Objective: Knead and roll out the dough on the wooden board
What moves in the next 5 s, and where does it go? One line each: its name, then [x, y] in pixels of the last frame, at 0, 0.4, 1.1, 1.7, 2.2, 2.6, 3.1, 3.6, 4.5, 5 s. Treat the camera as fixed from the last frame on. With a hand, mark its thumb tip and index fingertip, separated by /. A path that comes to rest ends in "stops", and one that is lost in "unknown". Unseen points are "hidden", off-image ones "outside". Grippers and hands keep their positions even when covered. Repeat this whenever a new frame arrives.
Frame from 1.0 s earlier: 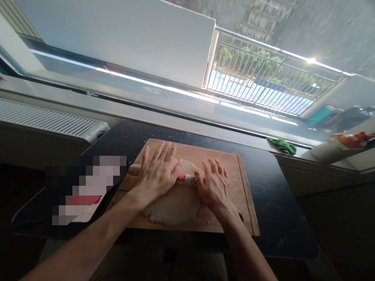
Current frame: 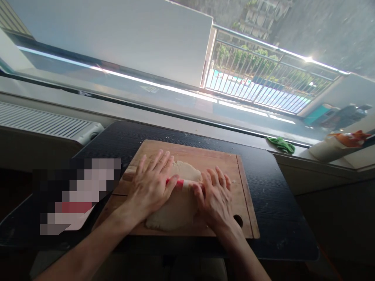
wooden rolling pin with red and white label: [175, 182] [173, 187] [176, 176] [177, 173] [173, 183] [170, 198] [167, 205] [167, 207] [165, 213] [167, 212]
left hand: [176, 176]/[174, 158] [175, 185]/[173, 165] [180, 166]/[178, 152] [177, 164]/[175, 150] [163, 183]/[164, 165] [150, 208]/[156, 185] [149, 216]/[154, 192] [151, 214]/[159, 193] [152, 222]/[161, 200] [155, 219]/[164, 198]
right hand: [198, 185]/[202, 173] [198, 191]/[202, 177] [199, 174]/[203, 168] [202, 169]/[204, 165] [200, 188]/[203, 173] [200, 209]/[203, 187] [198, 225]/[203, 198] [194, 226]/[200, 199] [191, 231]/[196, 204] [192, 231]/[198, 204]

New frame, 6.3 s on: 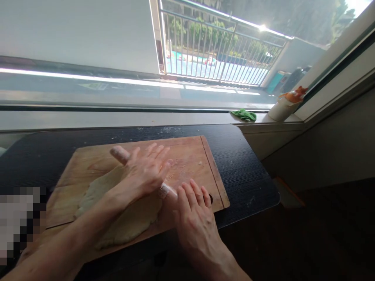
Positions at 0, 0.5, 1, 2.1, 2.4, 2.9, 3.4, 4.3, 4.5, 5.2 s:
wooden rolling pin with red and white label: [157, 183] [157, 182] [160, 178] [149, 185] [138, 179] [134, 176] [132, 176] [131, 178] [133, 171] [137, 159]
left hand: [171, 161]/[171, 149] [173, 160]/[172, 148] [179, 157]/[177, 146] [155, 168]/[157, 156] [132, 166]/[136, 159] [132, 162]/[135, 155] [133, 164]/[133, 157] [121, 179]/[122, 165] [122, 172]/[122, 157] [118, 153]/[120, 146]
right hand: [180, 207]/[179, 187] [181, 207]/[179, 186] [182, 205]/[180, 185] [179, 210]/[174, 190] [170, 174]/[173, 164] [166, 168]/[172, 160] [166, 166]/[172, 158] [167, 160]/[171, 153] [167, 153]/[171, 149] [162, 143]/[167, 142]

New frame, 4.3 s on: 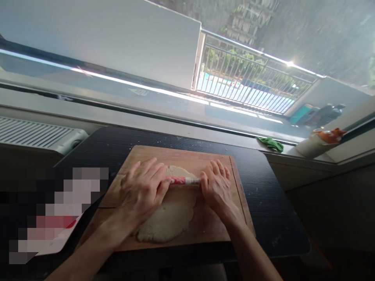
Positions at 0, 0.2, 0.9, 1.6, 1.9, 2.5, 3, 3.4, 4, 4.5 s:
wooden rolling pin with red and white label: [173, 181] [175, 175] [177, 164] [166, 183] [169, 169] [168, 174] [164, 176] [155, 177] [142, 189] [140, 190]
left hand: [168, 180]/[169, 168] [169, 174]/[170, 161] [168, 157]/[168, 151] [154, 188]/[157, 170] [159, 167]/[159, 159] [150, 177]/[152, 166] [146, 185]/[148, 171] [137, 201]/[135, 185] [126, 216]/[123, 198] [121, 223]/[119, 204]
right hand: [204, 172]/[206, 166] [204, 166]/[205, 162] [200, 155]/[202, 155] [191, 170]/[191, 168] [188, 155]/[190, 157] [182, 160]/[184, 157] [175, 159]/[177, 158] [156, 156]/[162, 154] [131, 163]/[136, 154] [130, 163]/[131, 154]

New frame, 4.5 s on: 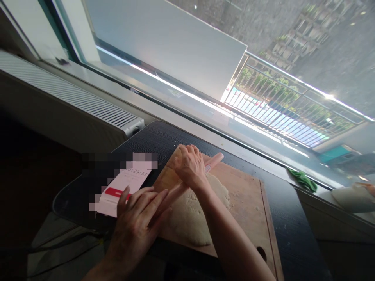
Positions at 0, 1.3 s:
wooden rolling pin with red and white label: [183, 186] [184, 196]
left hand: [166, 211]/[170, 193] [160, 221]/[168, 203]
right hand: [179, 159]/[180, 151] [185, 167]/[185, 157]

